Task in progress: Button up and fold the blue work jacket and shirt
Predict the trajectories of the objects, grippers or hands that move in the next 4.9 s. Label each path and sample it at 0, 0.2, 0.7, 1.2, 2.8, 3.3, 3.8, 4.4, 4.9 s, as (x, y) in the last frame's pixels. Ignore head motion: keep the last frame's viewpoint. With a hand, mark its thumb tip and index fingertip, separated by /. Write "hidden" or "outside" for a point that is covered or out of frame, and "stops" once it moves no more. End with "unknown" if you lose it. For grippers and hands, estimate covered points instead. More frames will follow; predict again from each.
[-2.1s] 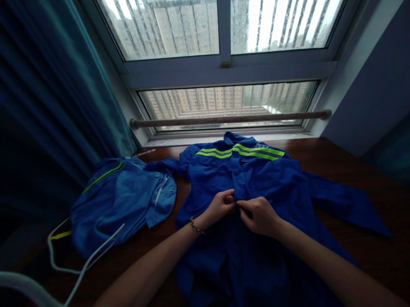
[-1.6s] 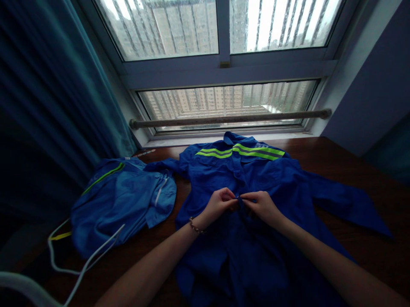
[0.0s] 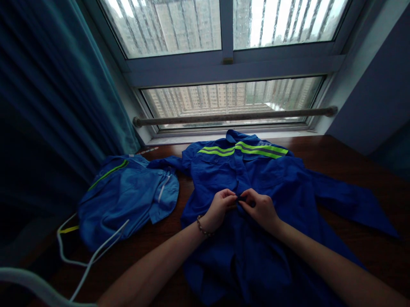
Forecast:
dark blue work jacket with neon stripes: (247, 203) (248, 203) (247, 202) (248, 203) (254, 209) (251, 212) (249, 211) (251, 214) (249, 202)
left hand: (238, 198)/(234, 197) (239, 199)/(233, 196) (241, 202)/(234, 192) (242, 204)/(238, 193) (249, 255)/(254, 198) (221, 303)/(237, 262) (228, 270)/(232, 267) (257, 200)/(252, 197) (247, 180)/(243, 175)
right hand: (242, 202)/(242, 198) (242, 202)/(242, 197) (241, 199)/(245, 200) (243, 193)/(246, 201) unknown

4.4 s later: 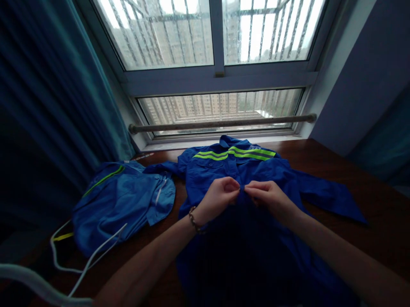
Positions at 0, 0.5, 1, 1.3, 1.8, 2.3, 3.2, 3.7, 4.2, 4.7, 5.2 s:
dark blue work jacket with neon stripes: (242, 206) (240, 197) (240, 198) (239, 198) (239, 200) (239, 200) (238, 199) (239, 199) (239, 200) (239, 200) (239, 203)
left hand: (245, 193)/(241, 191) (236, 176)/(234, 173) (240, 177)/(236, 180) (240, 176)/(235, 180) (239, 177)/(234, 180) (237, 175)/(234, 176) (236, 175)/(234, 177) (236, 177)/(231, 176) (235, 187)/(228, 180) (240, 184)/(235, 175) (231, 178)/(230, 168)
right hand: (246, 191)/(243, 196) (240, 173)/(236, 171) (241, 180)/(238, 180) (242, 182)/(238, 186) (243, 192)/(235, 190) (243, 185)/(236, 181) (243, 184)/(235, 177) (243, 178)/(237, 174) (239, 184)/(235, 182) (241, 176)/(242, 179) (244, 206)/(235, 178)

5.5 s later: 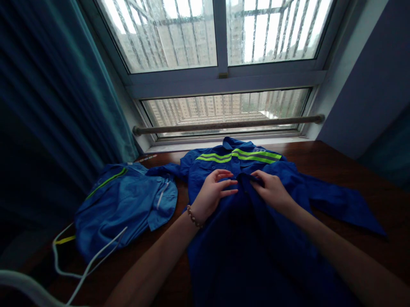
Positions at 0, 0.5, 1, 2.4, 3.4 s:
left hand: (235, 182)/(232, 175) (247, 215)/(244, 202) (249, 203)/(253, 199) (252, 200)/(252, 197) (244, 194)/(246, 192)
right hand: (253, 181)/(248, 179) (261, 168)/(261, 170) (266, 162)/(261, 167) (252, 194)/(252, 192) (255, 197)/(251, 200)

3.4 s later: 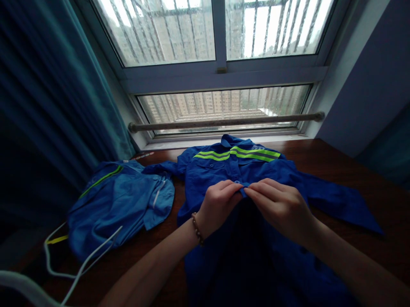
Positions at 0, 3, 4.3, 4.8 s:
left hand: (242, 193)/(244, 192) (207, 161)/(204, 154) (192, 165)/(189, 163) (199, 164)/(192, 160)
right hand: (253, 197)/(248, 200) (293, 163)/(300, 155) (364, 146)/(358, 150) outside

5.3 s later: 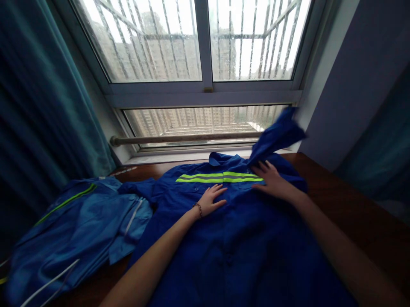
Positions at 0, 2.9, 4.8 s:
left hand: (224, 201)/(225, 189) (92, 171)/(106, 168) (193, 178)/(191, 171)
right hand: (259, 181)/(257, 166) (245, 207)/(246, 207) (280, 152)/(284, 158)

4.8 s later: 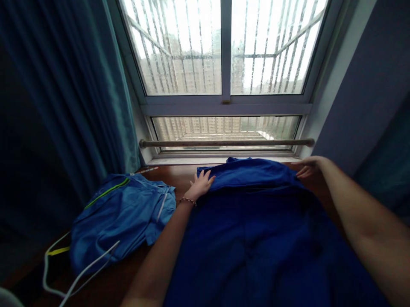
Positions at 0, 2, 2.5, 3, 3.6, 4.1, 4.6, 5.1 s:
dark blue work jacket with neon stripes: (248, 229) (254, 196) (265, 232) (270, 244) (274, 249) (273, 246) (272, 246) (271, 249)
left hand: (215, 177)/(211, 171) (200, 133)/(198, 129) (176, 290)/(177, 261) outside/(180, 293) (260, 247)/(257, 233) (246, 245)/(242, 249) (240, 278)/(244, 258) (230, 284)/(218, 248)
right hand: (292, 158)/(297, 163) (307, 131)/(307, 128) unknown

